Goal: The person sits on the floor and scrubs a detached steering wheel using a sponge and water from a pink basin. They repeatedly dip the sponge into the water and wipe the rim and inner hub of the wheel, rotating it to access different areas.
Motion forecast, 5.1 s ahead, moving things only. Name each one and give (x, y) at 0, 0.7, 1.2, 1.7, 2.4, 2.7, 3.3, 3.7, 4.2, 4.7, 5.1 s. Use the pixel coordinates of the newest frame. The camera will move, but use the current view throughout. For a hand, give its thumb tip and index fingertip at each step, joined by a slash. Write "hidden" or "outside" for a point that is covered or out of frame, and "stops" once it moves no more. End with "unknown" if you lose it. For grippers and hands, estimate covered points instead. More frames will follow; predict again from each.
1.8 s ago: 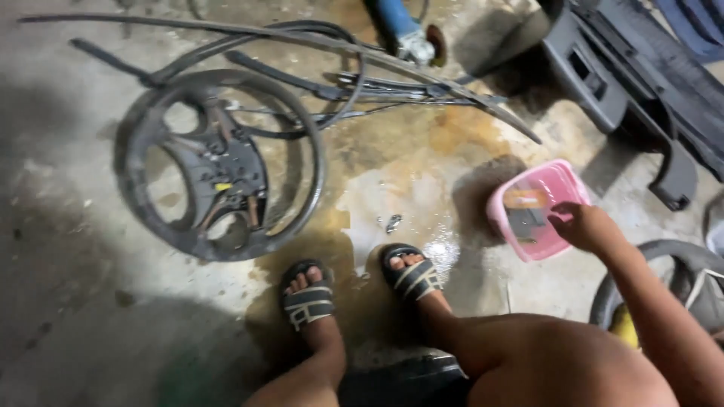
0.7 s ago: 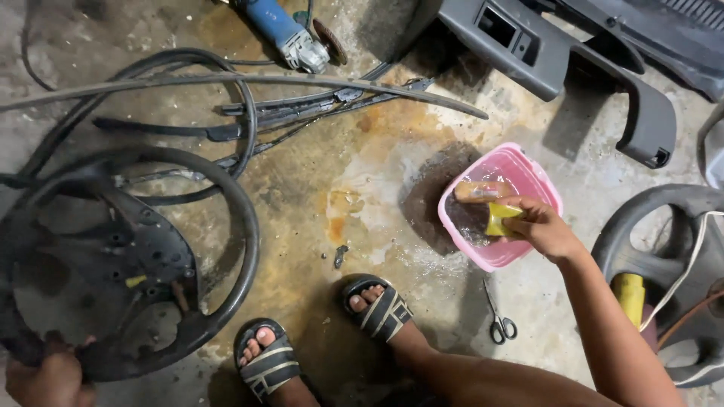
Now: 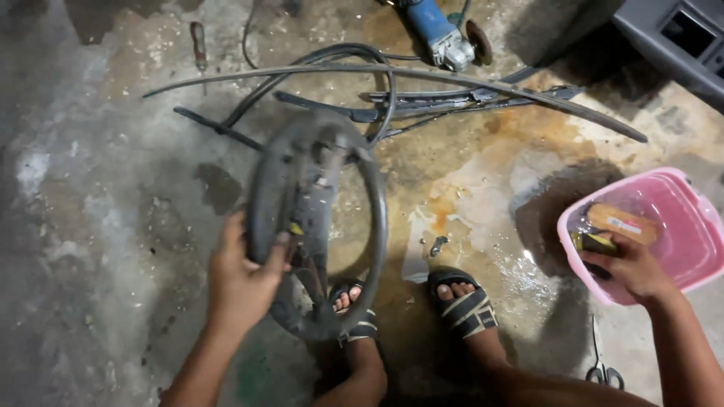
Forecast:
dark grey steering wheel with yellow connector: (315, 223) (352, 215) (363, 216) (371, 220) (393, 229) (388, 231) (389, 234) (405, 224) (407, 227) (402, 234) (404, 228)
thin yellow and dark scrubbing sponge: (596, 244) (599, 244) (602, 254) (657, 235) hidden hidden hidden hidden hidden hidden hidden
left hand: (283, 239)/(259, 212) (327, 198)/(330, 161) (372, 230)/(362, 168) (403, 251)/(387, 187) (415, 277)/(423, 212) (396, 273)/(429, 213) (389, 293)/(381, 231) (404, 276)/(400, 220) (404, 291)/(405, 236) (399, 289)/(398, 238) (398, 291)/(400, 240)
right hand: (583, 256)/(585, 242) (603, 254)/(604, 242) (598, 261)/(592, 255) (646, 234)/(650, 221) (473, 201)/(444, 176) (465, 233)/(432, 207) (478, 170)/(446, 154) (502, 197)/(476, 155) (474, 294)/(439, 238) (473, 269)/(442, 231) (468, 279)/(443, 238)

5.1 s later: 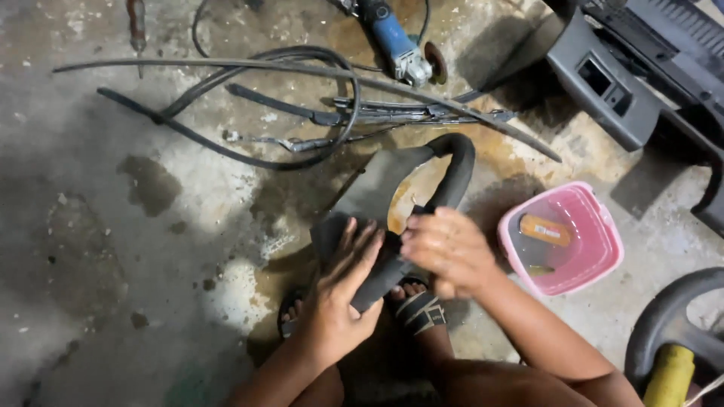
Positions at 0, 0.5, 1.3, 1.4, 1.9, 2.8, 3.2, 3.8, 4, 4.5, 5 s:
dark grey steering wheel with yellow connector: (388, 226) (392, 234) (365, 209) (367, 208) (363, 209) (362, 206) (351, 212) (385, 226) (396, 235) (410, 238) (387, 213)
thin yellow and dark scrubbing sponge: hidden (455, 190) (498, 149) (493, 161) (463, 230) (439, 130) hidden hidden hidden hidden hidden
left hand: (375, 291)/(382, 239) (388, 295)/(385, 233) (358, 275)/(344, 219) (355, 274)/(341, 219) (350, 273)/(338, 219) (342, 272)/(340, 212) (338, 275)/(332, 212) (399, 301)/(396, 234) (416, 310)/(421, 262) (441, 303)/(457, 274) (409, 272)/(402, 228)
right hand: (439, 278)/(414, 240) (475, 265)/(441, 213) (534, 149)/(506, 137) (522, 131)/(491, 140) (468, 209)/(460, 180) (439, 139)/(437, 113) (408, 172)/(386, 134) (472, 224)/(436, 189) (483, 274)/(448, 237) (522, 211)/(497, 170) (445, 218)/(440, 166)

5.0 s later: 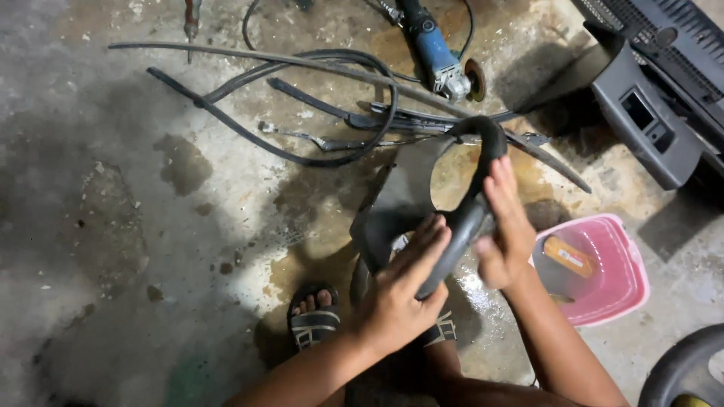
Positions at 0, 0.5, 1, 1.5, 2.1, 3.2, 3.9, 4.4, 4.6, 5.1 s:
dark grey steering wheel with yellow connector: (428, 215) (331, 185) (327, 203) (368, 209) (386, 219) (398, 219) (420, 234) (450, 303) (453, 315) (445, 320)
thin yellow and dark scrubbing sponge: hidden (496, 180) (468, 191) hidden hidden hidden hidden hidden hidden hidden
left hand: (441, 276)/(443, 231) (290, 200)/(277, 181) (291, 258)/(267, 219) (356, 290)/(337, 233) (373, 298)/(365, 237) (394, 287)/(380, 230) (389, 289)/(407, 245) (426, 341)/(452, 299) (442, 370)/(466, 324) (459, 376)/(473, 322)
right hand: (485, 227)/(487, 175) (493, 178)/(495, 165) (471, 199)/(471, 186) (405, 209)/(400, 180) (435, 214)/(436, 177) (465, 209)/(441, 174) (475, 258)/(458, 231) (513, 336)/(500, 298) (539, 363)/(509, 307) (546, 365)/(512, 314)

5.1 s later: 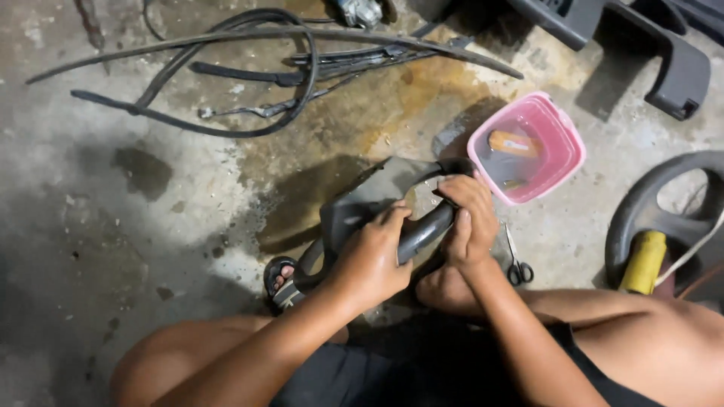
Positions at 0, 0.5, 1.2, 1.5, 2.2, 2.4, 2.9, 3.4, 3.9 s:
dark grey steering wheel with yellow connector: (387, 220) (377, 215) (332, 226) (334, 228) (342, 237) (338, 243) (335, 242) (333, 250) (307, 238)
left hand: (408, 259)/(410, 215) (376, 271)/(378, 228) (339, 282)/(324, 259) (327, 287)/(319, 263) (343, 297)/(329, 288) (338, 298)/(335, 285) (331, 297)/(327, 281) (331, 298)/(327, 278) (300, 285)/(278, 283)
right hand: (465, 225)/(436, 196) (401, 264)/(376, 237) (364, 262)/(342, 248) (348, 275)/(333, 257) (384, 269)/(359, 243) (410, 213)/(384, 200) (386, 256)/(361, 230) (398, 217)/(383, 193) (524, 160)/(523, 165)

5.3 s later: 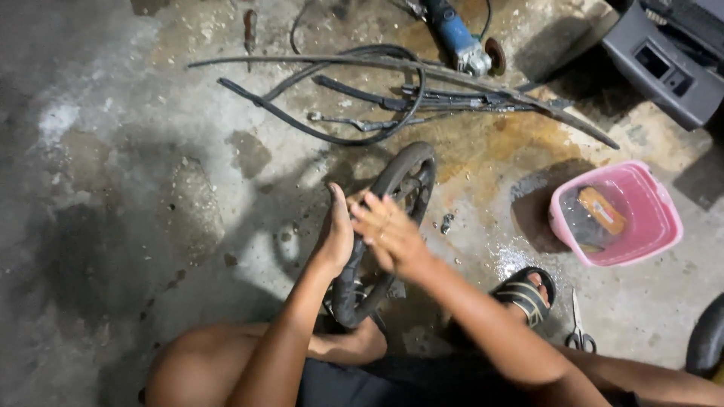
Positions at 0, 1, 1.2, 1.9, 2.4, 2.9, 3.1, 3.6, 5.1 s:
dark grey steering wheel with yellow connector: (382, 230) (383, 234) (381, 228) (382, 236) (376, 237) (385, 237) (380, 231) (388, 245) (406, 213)
left hand: (338, 187)/(374, 190) (334, 184)/(376, 187) (335, 186)/(365, 186) (333, 192)/(369, 199) (329, 192)/(371, 197) (319, 174)/(382, 205) (302, 176)/(378, 198) (397, 220)/(397, 238) (402, 247)/(397, 210)
right hand: (374, 225)/(364, 209) (406, 173)/(400, 151) (375, 208)/(361, 192) (385, 202)/(368, 190) (402, 167)/(396, 145) (382, 227)/(362, 221) (369, 260)/(354, 253) (420, 195)/(407, 183) (441, 217)/(428, 191)

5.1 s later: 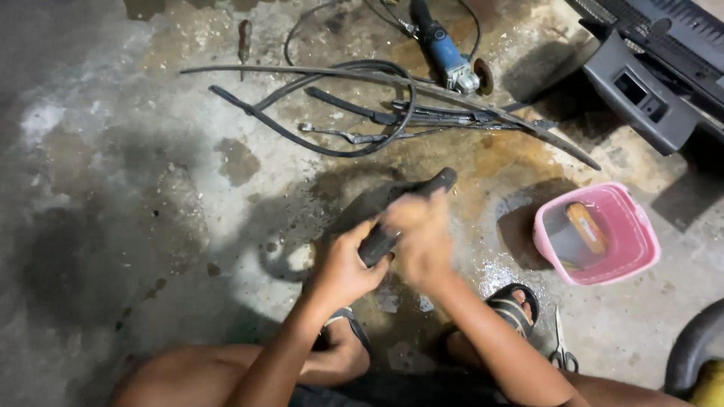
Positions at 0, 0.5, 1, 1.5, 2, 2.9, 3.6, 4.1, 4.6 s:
dark grey steering wheel with yellow connector: (393, 224) (401, 225) (395, 214) (395, 215) (388, 206) (390, 209) (390, 210) (388, 212) (381, 214)
thin yellow and dark scrubbing sponge: hidden hidden (569, 217) (551, 166) hidden hidden hidden hidden hidden
left hand: (387, 258)/(384, 221) (402, 266)/(398, 226) (399, 261)/(389, 207) (403, 265)/(392, 207) (398, 261)/(387, 204) (405, 255)/(393, 214) (408, 262)/(392, 213) (409, 260)/(393, 210) (362, 216)/(381, 206)
right hand: (427, 229)/(415, 203) (438, 212)/(419, 200) (589, 212)/(582, 218) (572, 158)/(563, 159) (426, 209)/(411, 200) (436, 193)/(421, 187) (416, 234)/(415, 197) (448, 178)/(435, 164) (430, 166)/(422, 145)

